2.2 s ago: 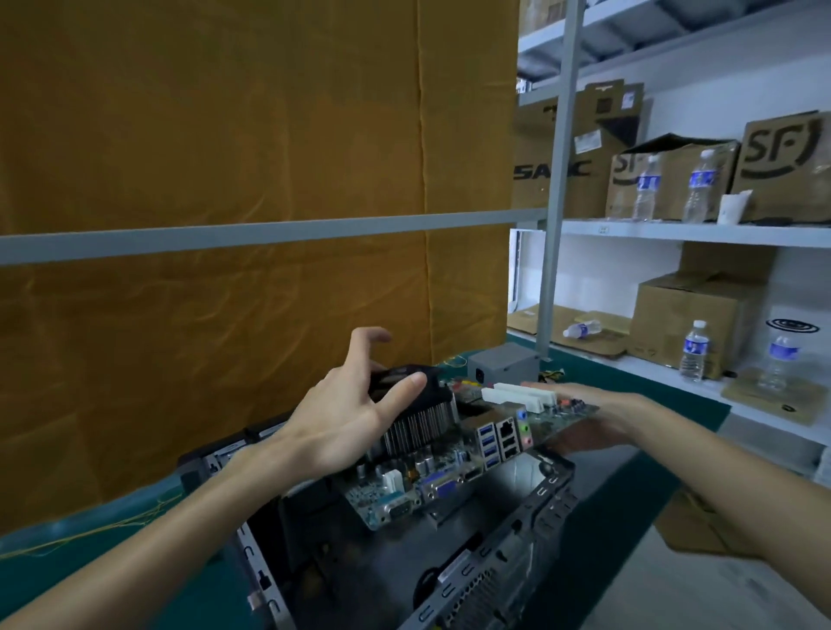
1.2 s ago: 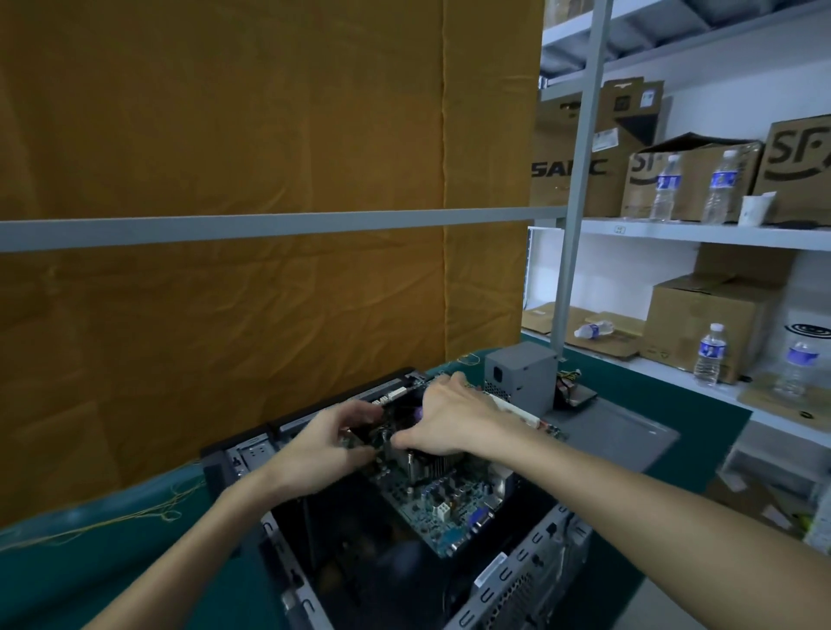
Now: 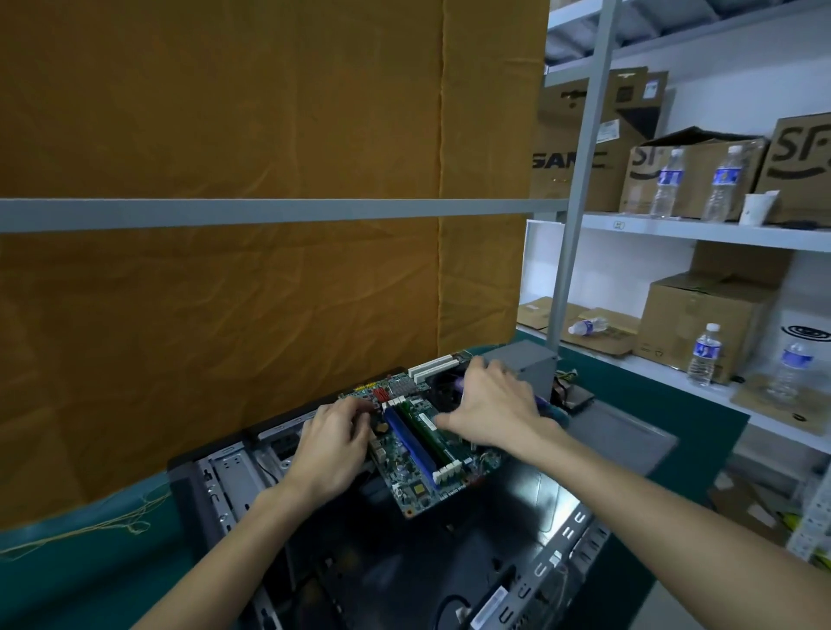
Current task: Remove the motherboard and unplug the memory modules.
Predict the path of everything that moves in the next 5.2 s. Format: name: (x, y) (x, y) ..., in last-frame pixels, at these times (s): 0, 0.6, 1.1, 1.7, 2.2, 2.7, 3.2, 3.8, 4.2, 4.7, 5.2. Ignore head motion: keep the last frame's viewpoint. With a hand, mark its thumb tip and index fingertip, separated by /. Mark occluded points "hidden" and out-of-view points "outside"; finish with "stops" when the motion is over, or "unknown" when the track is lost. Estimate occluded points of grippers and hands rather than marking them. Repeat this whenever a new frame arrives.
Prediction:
blue memory module: (409, 442) (457, 440) (458, 439) (457, 445) (456, 443) (460, 436) (522, 337) (512, 360) stops
green memory module: (426, 435) hidden hidden hidden hidden hidden (464, 437) (473, 434) (488, 436) (482, 440) (481, 441)
green memory module: (434, 430) hidden hidden hidden hidden hidden (458, 430) (465, 429) stops
left hand: (366, 410)/(375, 404) (396, 417)/(391, 401) (403, 423)/(393, 402) (401, 427)/(395, 400) (393, 425)/(394, 396) (395, 387)/(396, 386) (453, 364)/(451, 347) (461, 360)/(448, 353) (469, 363)/(441, 350) (420, 428)/(421, 399) (420, 432)/(431, 398)
right hand: (429, 420)/(478, 369) (457, 410)/(444, 345) (507, 417)/(528, 399) (517, 438)/(518, 411) (518, 440)/(518, 412) (488, 433)/(489, 427) (538, 345)/(533, 339) (537, 380)/(523, 357) (524, 392)/(508, 393) (522, 422)/(521, 401) (524, 431)/(519, 409)

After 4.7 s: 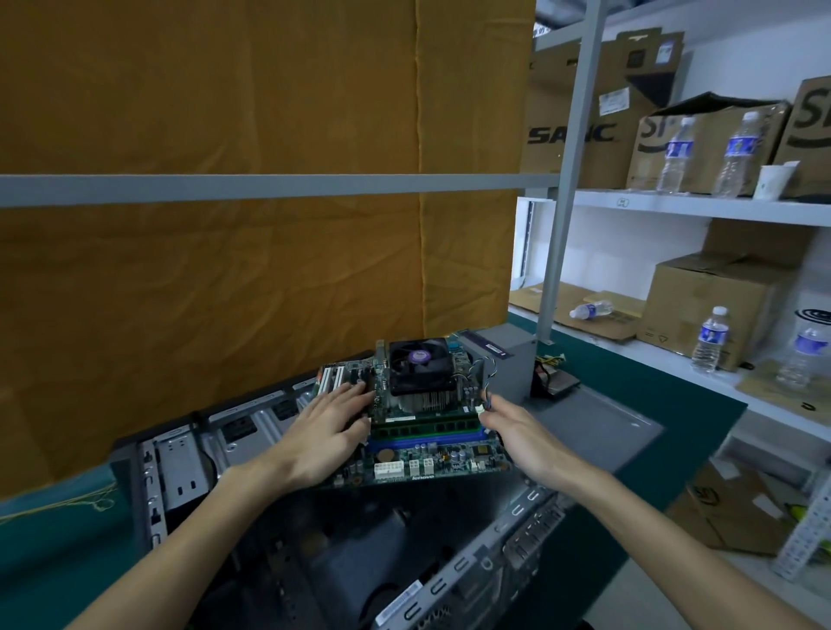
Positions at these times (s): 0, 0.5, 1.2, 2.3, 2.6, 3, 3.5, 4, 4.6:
green memory module: (426, 426) (425, 428) (425, 429) (505, 327) (497, 338) stops
left hand: (368, 412)/(375, 383) (368, 417)/(384, 381) (365, 413)/(382, 381) (409, 343)/(416, 344) (409, 344)/(415, 349) (392, 332)/(403, 336) (365, 414)/(380, 378) stops
right hand: (478, 408)/(483, 386) (481, 418)/(482, 394) (488, 424)/(484, 396) (524, 338)/(525, 340) (511, 349)/(517, 352) (516, 332)/(522, 340) (478, 401)/(479, 380) (477, 408)/(485, 383) (487, 413)/(481, 389)

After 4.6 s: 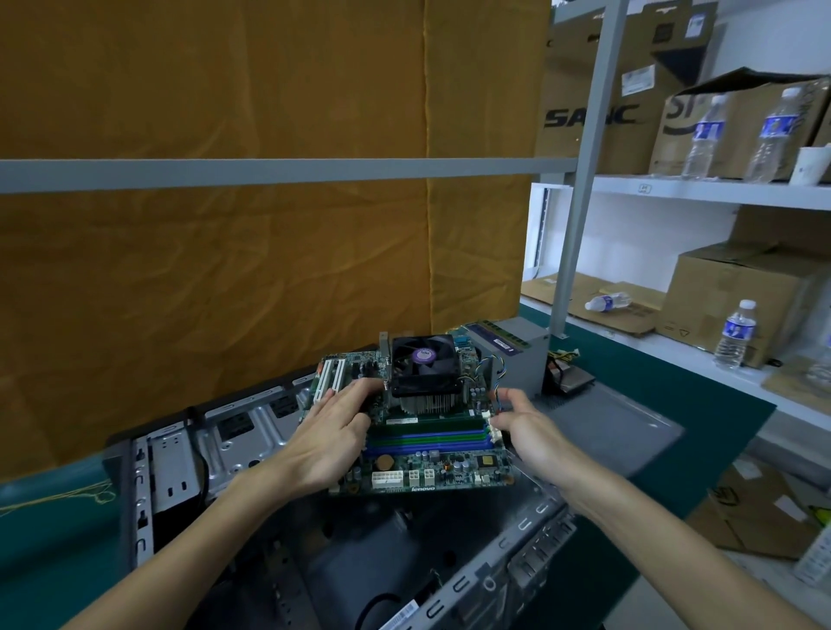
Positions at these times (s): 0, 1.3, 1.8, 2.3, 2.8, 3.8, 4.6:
green motherboard with cooler fan: (408, 421) (407, 418) (416, 405) (417, 404) (416, 405) (638, 405) (653, 435)
green memory module: (427, 420) (483, 321) (517, 325) (508, 331) hidden hidden (503, 330)
silver hard drive: (573, 379) hidden hidden hidden hidden hidden (593, 374)
left hand: (363, 411)/(387, 377) (405, 327)/(410, 329) (411, 340)/(418, 335) (409, 339)/(418, 336) (399, 328)/(413, 328) (544, 331)/(570, 337) (564, 390)/(598, 367)
right hand: (494, 414)/(489, 388) (518, 341)/(514, 340) (532, 327)/(529, 336) (524, 332)/(515, 340) (475, 320)/(472, 318) (656, 385)/(658, 319) (660, 427)/(690, 389)

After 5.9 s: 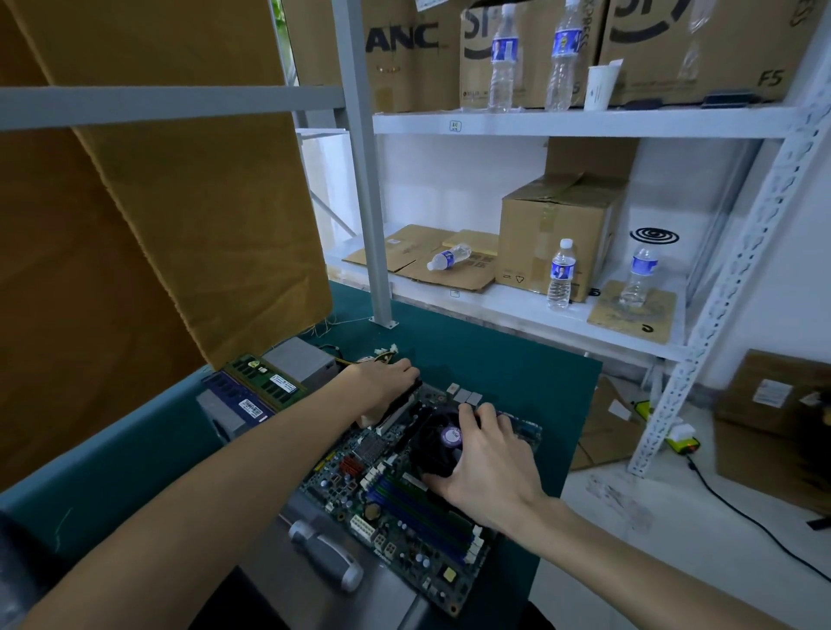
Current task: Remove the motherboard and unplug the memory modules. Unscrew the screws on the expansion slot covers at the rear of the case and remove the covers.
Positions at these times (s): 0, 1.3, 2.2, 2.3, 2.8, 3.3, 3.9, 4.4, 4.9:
green motherboard with cooler fan: (422, 483) (409, 485) (406, 561) stops
open metal computer case: (19, 578) (19, 578) outside outside outside outside outside outside outside
gray-handled screwdriver: (319, 551) (319, 551) outside outside outside (326, 555) outside hidden hidden
silver hard drive: (396, 396) (382, 398) (376, 409) stops
left hand: (358, 423)/(409, 371) (340, 430)/(364, 420) outside outside outside outside/(47, 546) outside outside outside
right hand: (414, 470)/(460, 404) (374, 472)/(400, 428) outside outside outside (334, 546)/(352, 543) outside/(84, 546) outside outside

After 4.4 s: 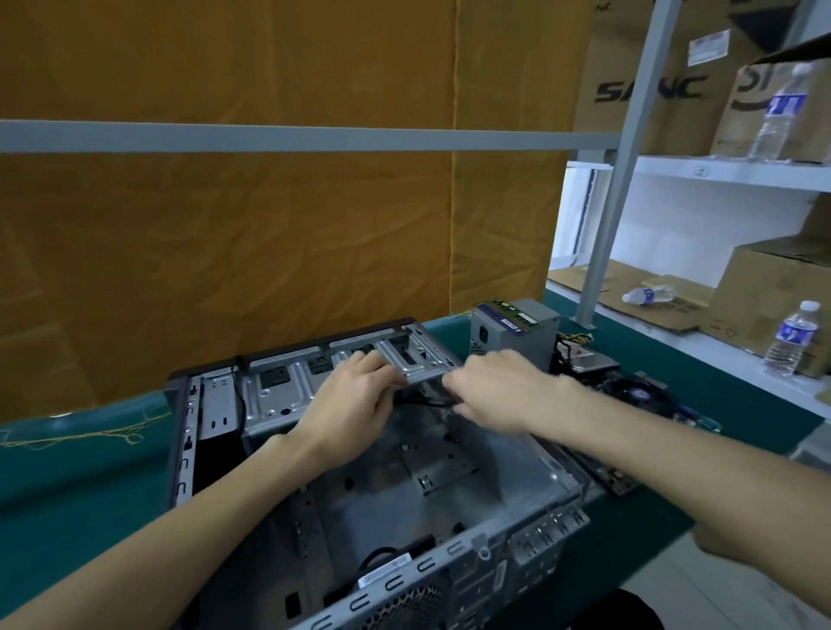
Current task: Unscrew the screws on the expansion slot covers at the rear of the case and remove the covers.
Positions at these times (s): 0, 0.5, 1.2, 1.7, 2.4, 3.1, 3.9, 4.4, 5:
black cable bundle with yellow connector: (435, 399) (409, 385) (455, 422) (463, 433) (470, 429) (460, 427) stops
left hand: (387, 385)/(404, 383) (368, 367)/(407, 405) (442, 428)/(450, 428) (458, 435)/(446, 424) (463, 420)/(465, 426) (454, 417)/(455, 418) (437, 422)/(413, 424) (390, 435)/(386, 436) (457, 427)/(451, 442)
right hand: (458, 396)/(460, 385) (393, 362)/(409, 364) (462, 358)/(472, 390) (469, 353)/(471, 377) (470, 357)/(466, 377) (463, 358)/(460, 374) (455, 359)/(462, 370) stops

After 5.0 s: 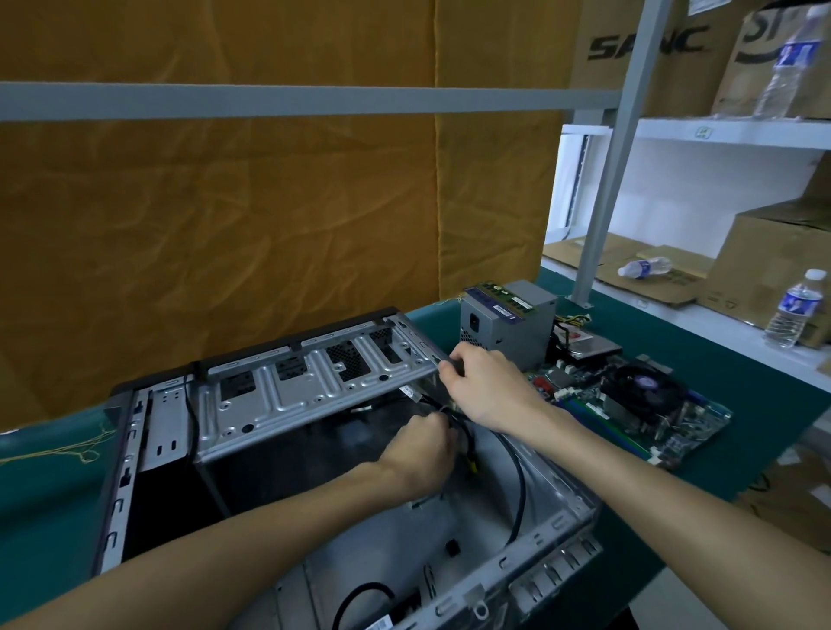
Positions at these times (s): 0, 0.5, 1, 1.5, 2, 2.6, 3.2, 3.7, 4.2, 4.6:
open metal computer case: (344, 491) (351, 490) (345, 493) (347, 494) (347, 494) (347, 494) (347, 494) (338, 490) (346, 490) (321, 483)
black cable bundle with yellow connector: (454, 425) (454, 428) (454, 436) (365, 396) (429, 419) (437, 410) (443, 418) (453, 421) (457, 433) (457, 433)
left hand: (447, 430)/(441, 447) (427, 427)/(413, 442) (204, 405)/(194, 417) (318, 414)/(315, 461) (393, 429)/(380, 456) (412, 406)/(406, 416) (432, 412)/(413, 437) (429, 410)/(421, 430) (404, 401)/(414, 391) (322, 384)/(362, 346)
right hand: (441, 358)/(448, 365) (441, 356)/(451, 360) (424, 378)/(437, 358) (334, 387)/(355, 385) (446, 441)/(438, 429) (487, 464)/(441, 405) (457, 473)/(452, 437) (461, 403)/(472, 390) (490, 426)/(495, 420) (476, 405)/(468, 401)

